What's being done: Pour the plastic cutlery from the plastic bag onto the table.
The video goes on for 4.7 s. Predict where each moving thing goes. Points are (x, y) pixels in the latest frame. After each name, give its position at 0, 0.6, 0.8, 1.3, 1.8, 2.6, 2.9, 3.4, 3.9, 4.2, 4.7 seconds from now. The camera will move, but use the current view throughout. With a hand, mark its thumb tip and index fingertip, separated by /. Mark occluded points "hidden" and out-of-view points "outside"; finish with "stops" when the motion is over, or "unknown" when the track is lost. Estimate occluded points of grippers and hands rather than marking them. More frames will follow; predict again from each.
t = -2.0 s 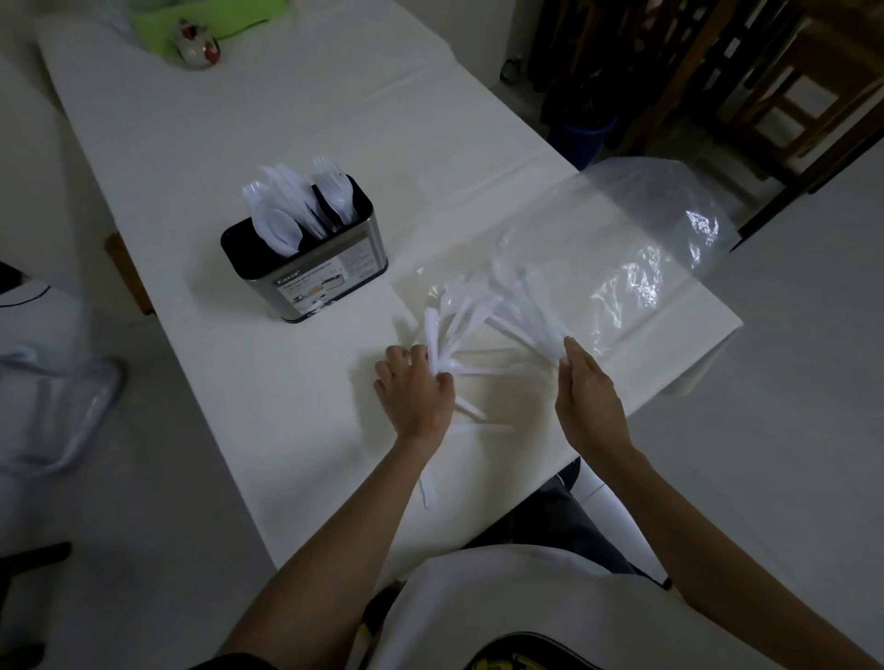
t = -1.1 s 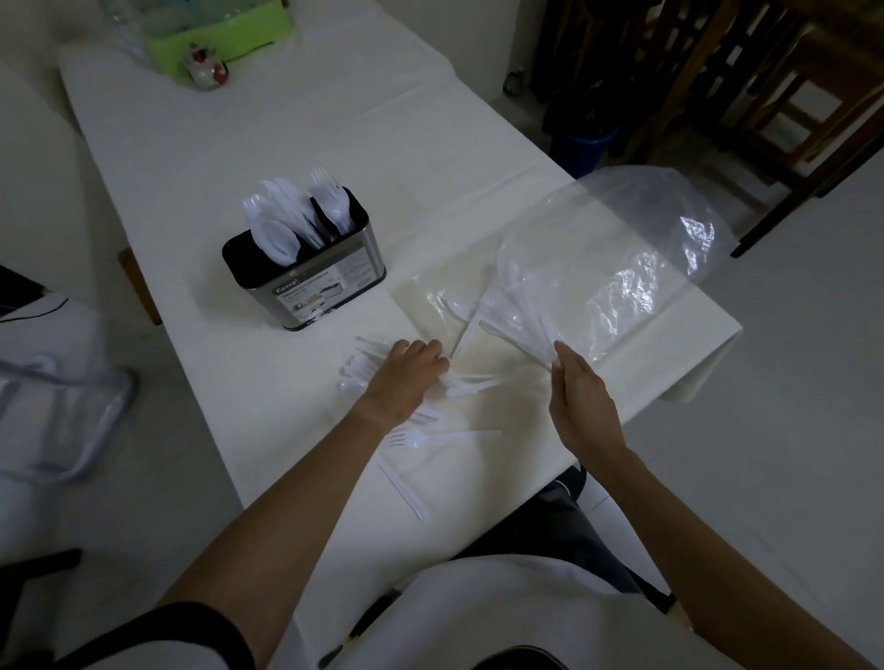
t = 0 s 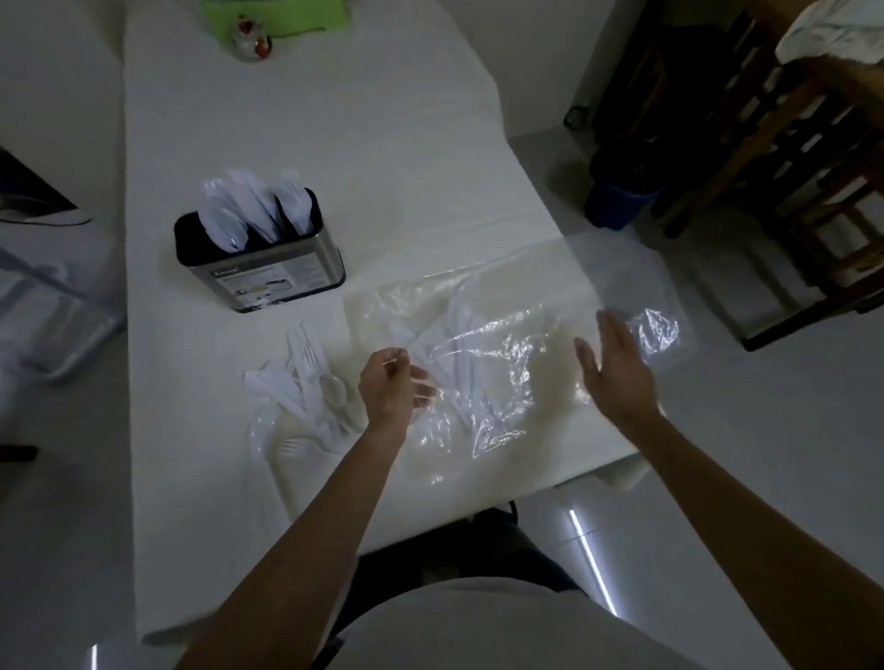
clear plastic bag: (514, 348) (511, 337) (505, 348) (515, 303) (518, 291) (530, 307) (534, 318) (553, 291) (580, 256) (512, 297) (517, 328)
pile of white plastic cutlery: (301, 398) (301, 398) (301, 398) (301, 398) (301, 398) (335, 384) (326, 393) (317, 391) (331, 388) stops
left hand: (402, 355)/(407, 355) (390, 368)/(397, 368) (384, 374)/(392, 371) (365, 363)/(377, 359) (346, 350)/(359, 349) (451, 372)/(408, 320) (401, 374)/(385, 348) (408, 395)/(403, 372) (452, 343)/(461, 361) (495, 314)/(498, 320) (451, 335)/(428, 318)
right hand: (584, 335)/(607, 309) (596, 289)/(606, 304) (589, 296)/(596, 304) (618, 237)/(617, 246) (641, 211)/(635, 221) (647, 247)/(642, 256) (658, 247)/(651, 260) (678, 226)/(677, 237) (700, 238)/(699, 241) (622, 330)/(613, 332) (615, 414)/(641, 430)

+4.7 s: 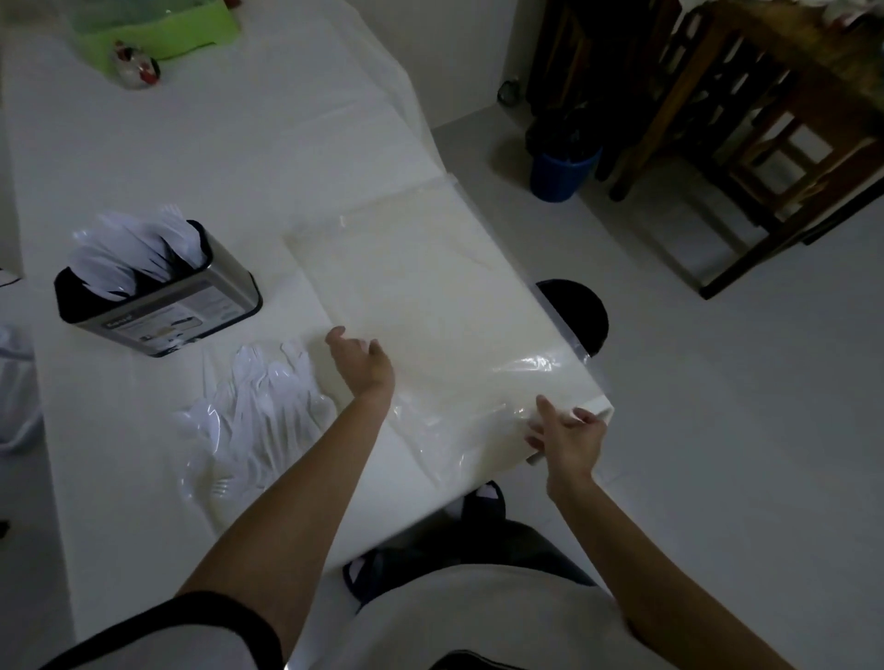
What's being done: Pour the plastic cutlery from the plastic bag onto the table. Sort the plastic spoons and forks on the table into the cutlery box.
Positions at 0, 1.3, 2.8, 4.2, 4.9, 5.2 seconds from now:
bunch of white plastic spoons: hidden hidden (243, 455) (307, 369) (273, 375) (266, 408)
white plastic spoon: hidden (198, 418) (198, 418) (236, 388) (275, 428) (277, 417)
left hand: (373, 344)/(348, 331) (223, 498)/(197, 486) (228, 441)/(218, 440) (171, 367)/(167, 370) (262, 397)/(268, 395) (258, 384)/(250, 403)
right hand: (540, 398)/(570, 409) (365, 444)/(360, 425) (253, 455)/(245, 466) (315, 390)/(310, 387) (281, 372)/(278, 397) (300, 386)/(279, 397)

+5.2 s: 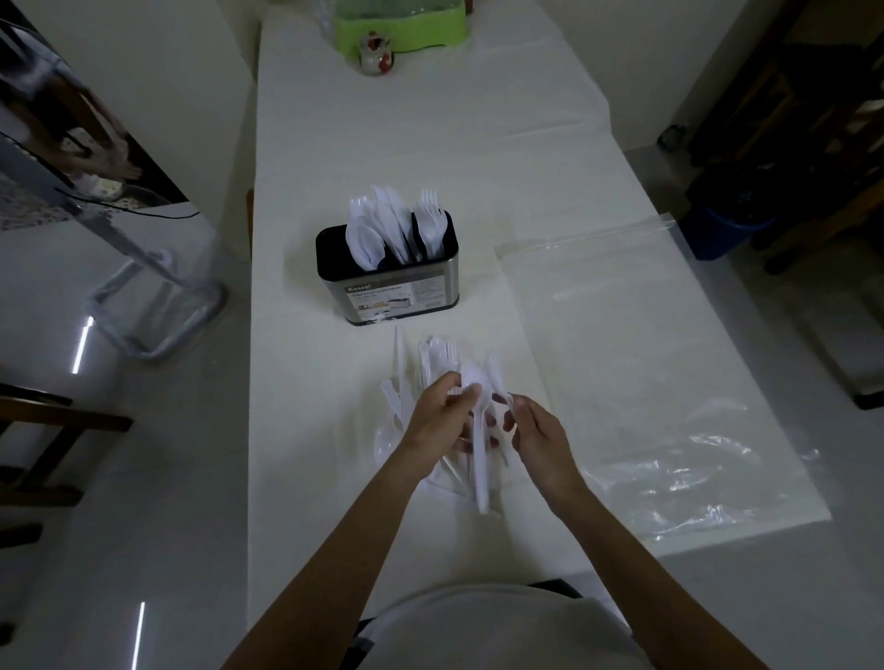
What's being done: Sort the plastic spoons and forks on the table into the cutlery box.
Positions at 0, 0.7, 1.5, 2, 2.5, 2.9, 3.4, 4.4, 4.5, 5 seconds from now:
bunch of white plastic spoons: (481, 412) (499, 427) (493, 440) (478, 393) (440, 391) (448, 393) (459, 404) (373, 201) (366, 215) (357, 218)
white plastic spoon: (478, 421) (499, 426) hidden hidden hidden hidden hidden hidden hidden hidden
white plastic spoon: (388, 435) (388, 435) (389, 433) (338, 410) (425, 392) (442, 392) hidden hidden hidden hidden
left hand: (479, 386)/(470, 403) (485, 397)/(473, 369) (398, 444)/(373, 431) (315, 408)/(323, 414) (402, 357)/(393, 334) (434, 356)/(436, 332) (438, 358)/(439, 355) (321, 257)/(321, 244) stops
right hand: (519, 400)/(491, 404) (500, 423)/(491, 445) (491, 433)/(479, 449) (474, 394)/(476, 416) (441, 376)/(429, 395) (445, 392)/(432, 418) (446, 380)/(441, 394) (381, 180)/(380, 189) (369, 200)/(372, 204) (364, 204)/(360, 194)

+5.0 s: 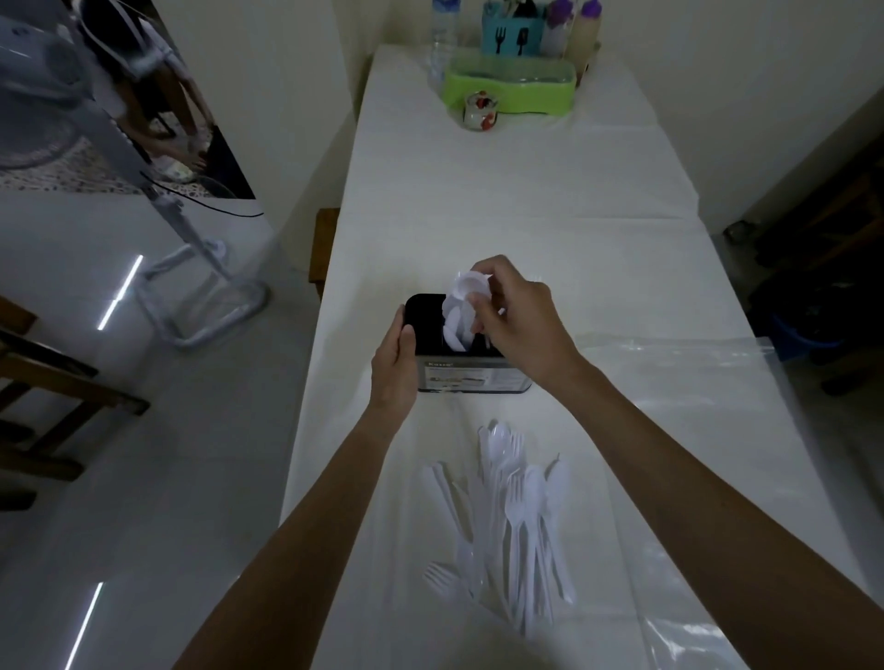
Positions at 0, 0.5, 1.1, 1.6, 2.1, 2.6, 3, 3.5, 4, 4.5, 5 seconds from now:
bunch of white plastic spoons: (467, 304) (471, 319) (469, 329) stops
bunch of white plastic spoons: hidden hidden hidden hidden (496, 445) (493, 441) (523, 496) (556, 519) (589, 531) (546, 501) (556, 527)
left hand: (411, 327)/(414, 305) (412, 328)/(416, 306) (411, 325)/(412, 303) (407, 331)/(413, 312) (498, 442)/(488, 418) (491, 421)/(489, 405) (513, 457)/(509, 447) (518, 513)/(521, 495) (529, 513)/(528, 506) (545, 467)/(531, 459) (446, 556)/(454, 539)
right hand: (478, 291)/(474, 279) (479, 312)/(476, 305) (478, 326)/(478, 327) (516, 375)/(510, 353) (549, 539)/(555, 546) (567, 543)/(578, 555) (567, 527)/(548, 520) (571, 540)/(549, 553) (597, 552)/(573, 568) (556, 502)/(529, 524) (559, 547)/(541, 561)

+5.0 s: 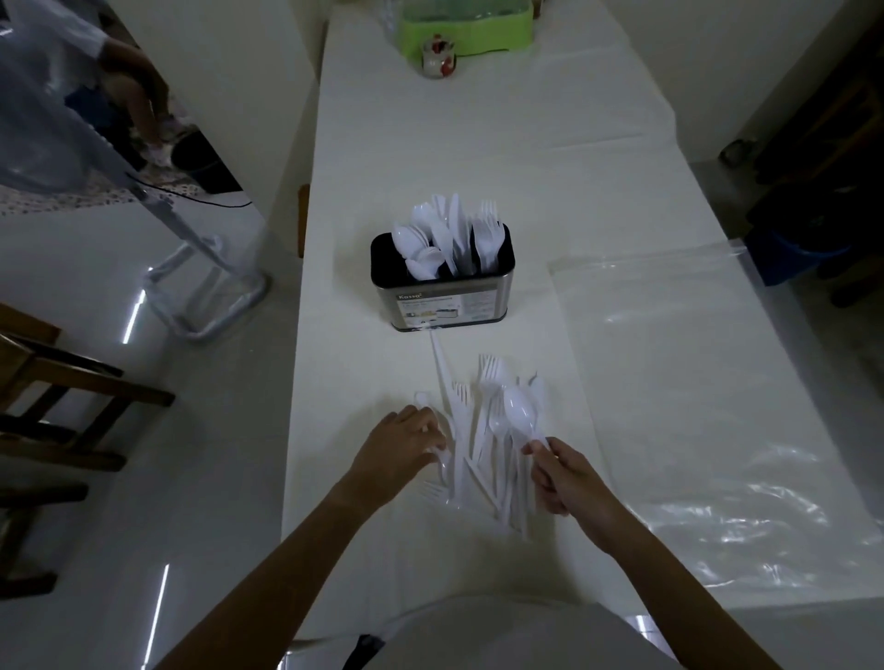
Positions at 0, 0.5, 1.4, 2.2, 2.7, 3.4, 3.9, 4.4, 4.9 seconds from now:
bunch of white plastic spoons: (530, 428) (564, 429) (537, 456) (531, 453) (523, 428) (458, 235) (432, 233) (435, 250) (427, 263)
left hand: (437, 469)/(443, 453) (453, 437)/(462, 419) (515, 480)/(516, 473) (523, 420)/(532, 406) (498, 369)/(508, 359) (367, 260)/(356, 237) (378, 271)/(371, 246) stops
right hand: (534, 444)/(520, 459) (565, 445)/(549, 456) (543, 479)/(534, 504) (538, 463)/(534, 493) (505, 394)/(505, 409) (458, 205)/(453, 223) (445, 207)/(437, 221) (440, 248)/(434, 254) (432, 262)/(441, 266)

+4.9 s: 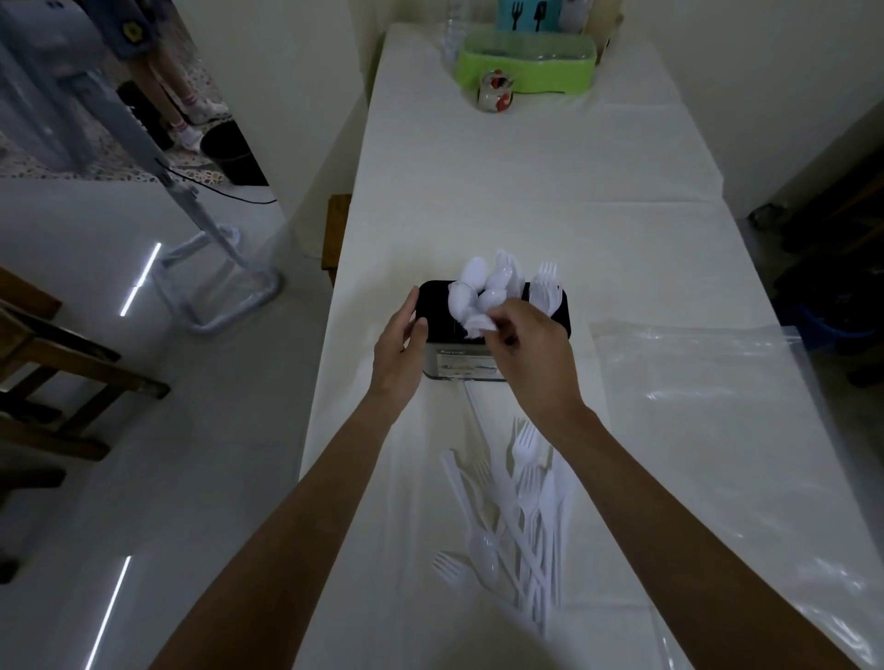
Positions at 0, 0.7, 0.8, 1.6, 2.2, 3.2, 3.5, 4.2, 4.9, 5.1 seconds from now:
white plastic spoon: hidden hidden hidden (476, 540) (476, 525) (469, 470) (458, 483) (474, 487) (497, 538) (515, 540)
left hand: (421, 319)/(414, 290) (468, 530)/(485, 525) (478, 538)/(496, 522) (465, 485)/(459, 485) (467, 522)/(471, 503) (468, 459)/(466, 460) (461, 460)/(460, 446) (470, 464)/(470, 450) (495, 508)/(482, 495) (505, 492)/(493, 488)
right hand: (485, 324)/(494, 328) (555, 533)/(550, 525) (547, 549)/(543, 546) (544, 557)/(547, 554) (488, 534)/(491, 534) (561, 536)/(562, 538) (568, 523)/(568, 525) (555, 531)/(554, 535) (509, 552)/(488, 567) (512, 561)/(503, 587)

